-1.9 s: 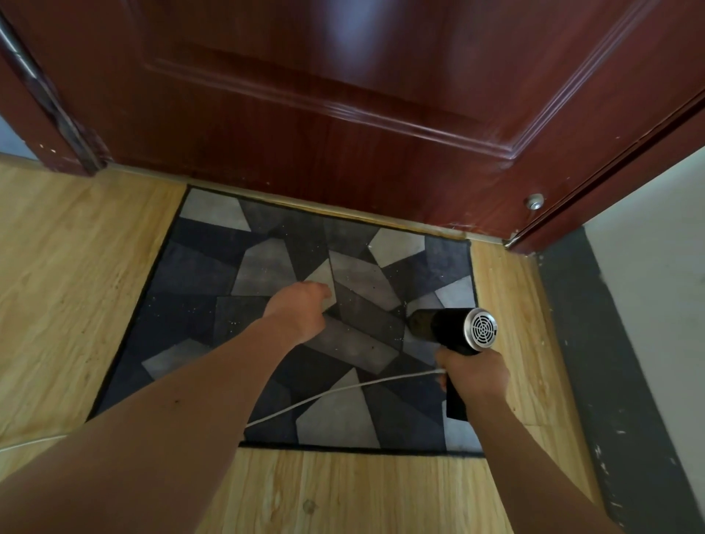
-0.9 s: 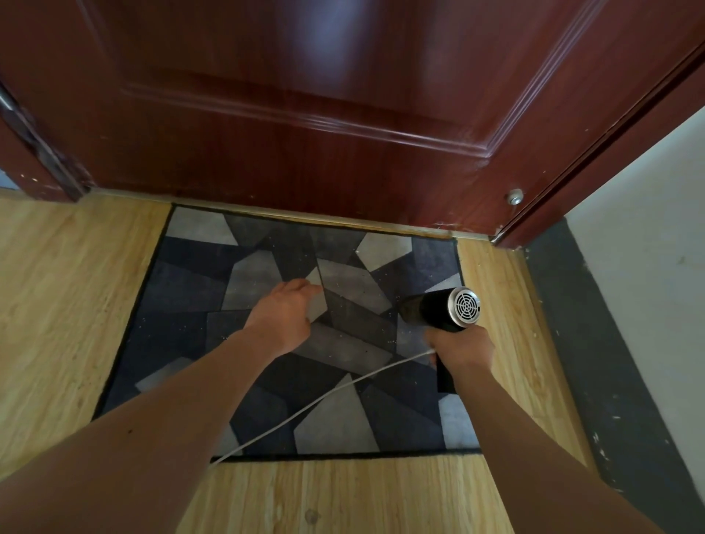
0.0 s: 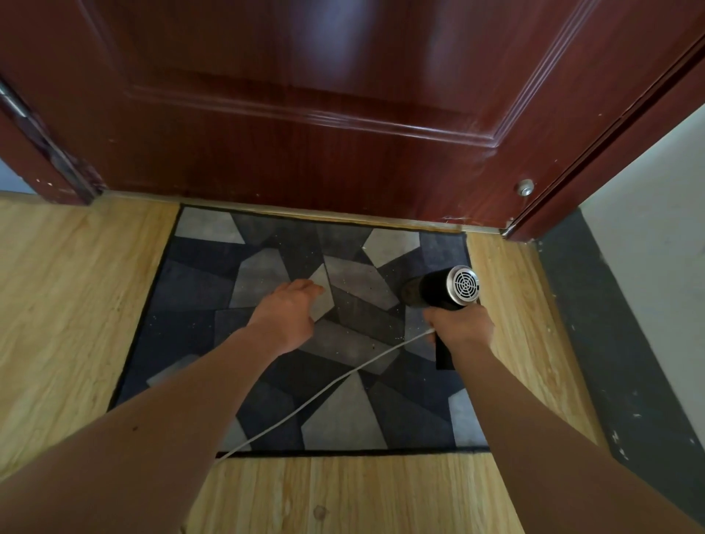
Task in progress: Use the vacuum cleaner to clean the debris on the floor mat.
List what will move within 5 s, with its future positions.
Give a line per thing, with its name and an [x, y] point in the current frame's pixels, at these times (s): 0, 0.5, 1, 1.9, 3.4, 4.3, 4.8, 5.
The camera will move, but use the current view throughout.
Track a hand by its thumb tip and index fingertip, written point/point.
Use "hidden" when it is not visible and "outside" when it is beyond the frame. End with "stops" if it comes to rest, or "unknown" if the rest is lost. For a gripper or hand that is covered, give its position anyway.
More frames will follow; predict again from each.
black handheld vacuum cleaner: [443, 290] [445, 299] [446, 311] [442, 286] [313, 289] [326, 293] [306, 295] [305, 293]
white charging cable with plug adapter: [325, 390] [325, 391] [324, 397] [326, 395] [236, 378] [244, 371] [239, 370] [234, 370]
left hand: [309, 315]/[323, 279] [312, 312]/[325, 276] [308, 310]/[323, 274] [300, 313]/[315, 279] [211, 338]/[188, 304] [222, 334]/[214, 302] [218, 340]/[215, 313] [216, 340]/[215, 312]
right hand: [430, 312]/[440, 316] [431, 320]/[443, 325] [431, 336]/[444, 339] [428, 312]/[441, 314] [298, 319]/[314, 316] [319, 324]/[328, 324] [305, 328]/[314, 329] [298, 328]/[311, 327]

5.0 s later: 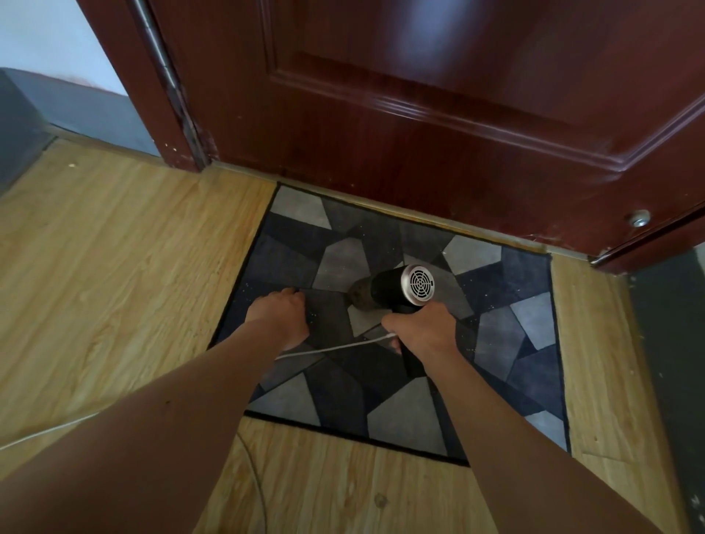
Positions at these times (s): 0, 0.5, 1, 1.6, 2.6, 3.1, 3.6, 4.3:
black handheld vacuum cleaner: [394, 290] [375, 284] [347, 280] [315, 272] [271, 272] [279, 272] [283, 270] [291, 273]
white charging cable with plug adapter: [319, 350] [304, 346] [277, 343] [251, 337] [225, 332] [228, 333] [231, 329] [236, 323]
left hand: [303, 318]/[301, 291] [282, 311]/[280, 286] [244, 309]/[239, 299] [224, 299]/[226, 277] [224, 287]/[217, 280] [223, 285]/[218, 280] stops
right hand: [385, 322]/[394, 323] [370, 319]/[376, 320] [345, 315]/[351, 319] [312, 307]/[320, 302] [272, 308]/[280, 312] [276, 307]/[287, 305] [278, 296]/[310, 285] [271, 290]/[310, 294]

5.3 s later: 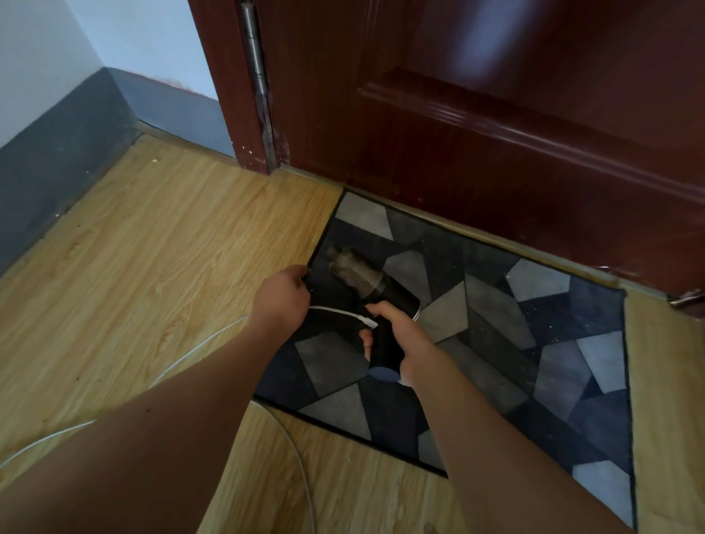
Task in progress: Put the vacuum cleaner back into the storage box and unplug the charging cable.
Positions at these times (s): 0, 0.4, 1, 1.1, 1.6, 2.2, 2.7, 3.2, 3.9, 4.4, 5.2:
black handheld vacuum cleaner: [387, 302] [441, 288] [669, 133] outside hidden hidden hidden hidden hidden hidden hidden
white charging cable with plug adapter: [328, 309] [377, 293] [477, 280] hidden hidden hidden hidden hidden hidden hidden hidden
left hand: [293, 284]/[307, 266] [358, 241]/[365, 237] [489, 60]/[487, 106] outside unknown
right hand: [363, 310]/[362, 324] [417, 294]/[412, 312] [609, 166]/[625, 199] outside unknown

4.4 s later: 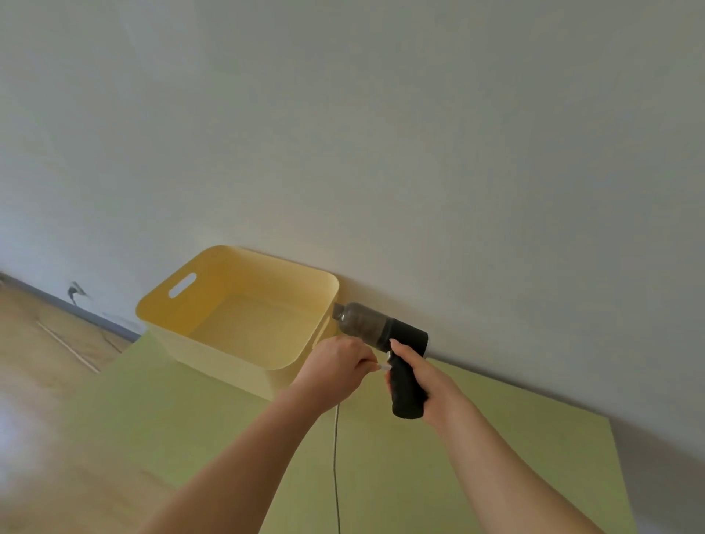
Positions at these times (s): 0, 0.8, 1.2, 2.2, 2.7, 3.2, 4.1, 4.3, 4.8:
black handheld vacuum cleaner: [398, 339] [312, 275] [278, 303] [289, 322] stops
white charging cable with plug adapter: [335, 440] [253, 364] [241, 364] [241, 368] [294, 390] outside outside outside outside
left hand: [379, 353]/[377, 355] [256, 289]/[254, 297] [236, 296]/[234, 306] [262, 299]/[258, 309] [345, 309]/[342, 317] [523, 475]/[513, 487] outside outside outside
right hand: [385, 346]/[388, 364] [293, 264]/[310, 296] [270, 303]/[274, 317] [283, 325]/[297, 330] [379, 329]/[369, 315] outside/[589, 519] outside outside outside

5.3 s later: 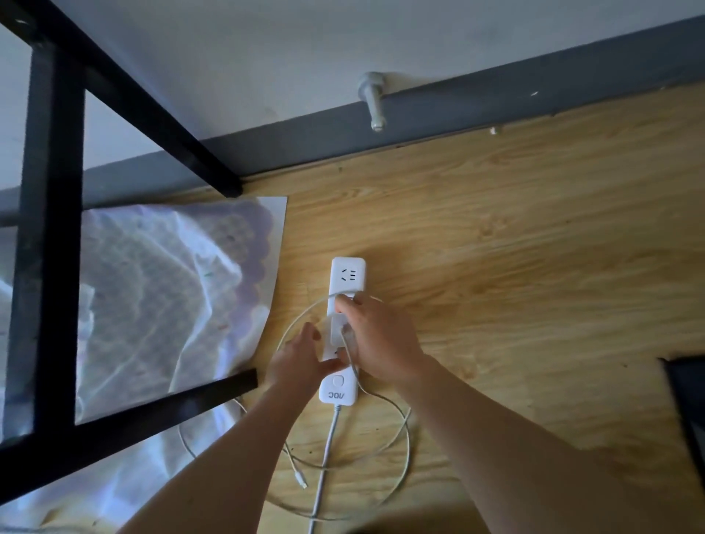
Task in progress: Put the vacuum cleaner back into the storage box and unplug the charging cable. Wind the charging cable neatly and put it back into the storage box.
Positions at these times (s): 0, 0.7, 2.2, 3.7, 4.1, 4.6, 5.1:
left hand: [348, 358]/[316, 338] [512, 399]/[454, 261] unknown

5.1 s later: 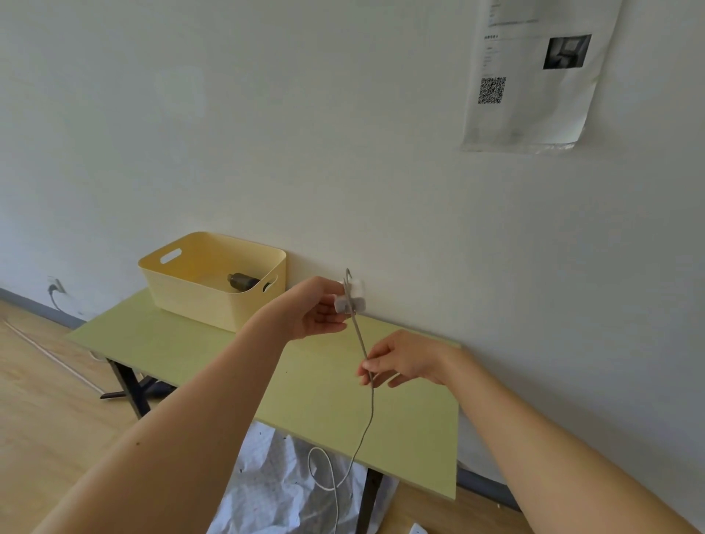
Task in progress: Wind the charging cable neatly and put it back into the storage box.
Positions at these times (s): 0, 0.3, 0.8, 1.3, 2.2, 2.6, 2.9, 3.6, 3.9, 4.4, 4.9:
white charging cable with plug adapter: [351, 299] [363, 337] [342, 361] [328, 328] [344, 359] [330, 325] [332, 295] [328, 294] [339, 287] [343, 255] [281, 262]
left hand: [349, 296]/[354, 307] [353, 332]/[357, 345] [337, 352]/[332, 353] [322, 329]/[313, 338] [335, 350]/[337, 360] [322, 323]/[314, 330] [326, 293]/[330, 303] [320, 290]/[338, 297] [330, 287]/[341, 288] [332, 259]/[345, 262] [273, 269]/[283, 268]
right hand: [363, 363]/[356, 372] [374, 344]/[382, 355] [376, 347]/[375, 347] [357, 329]/[352, 338] [359, 356]/[367, 357] [360, 309]/[357, 325] [343, 342]/[338, 354] [410, 376]/[415, 401] [371, 380]/[366, 382] [338, 400]/[336, 407] unknown

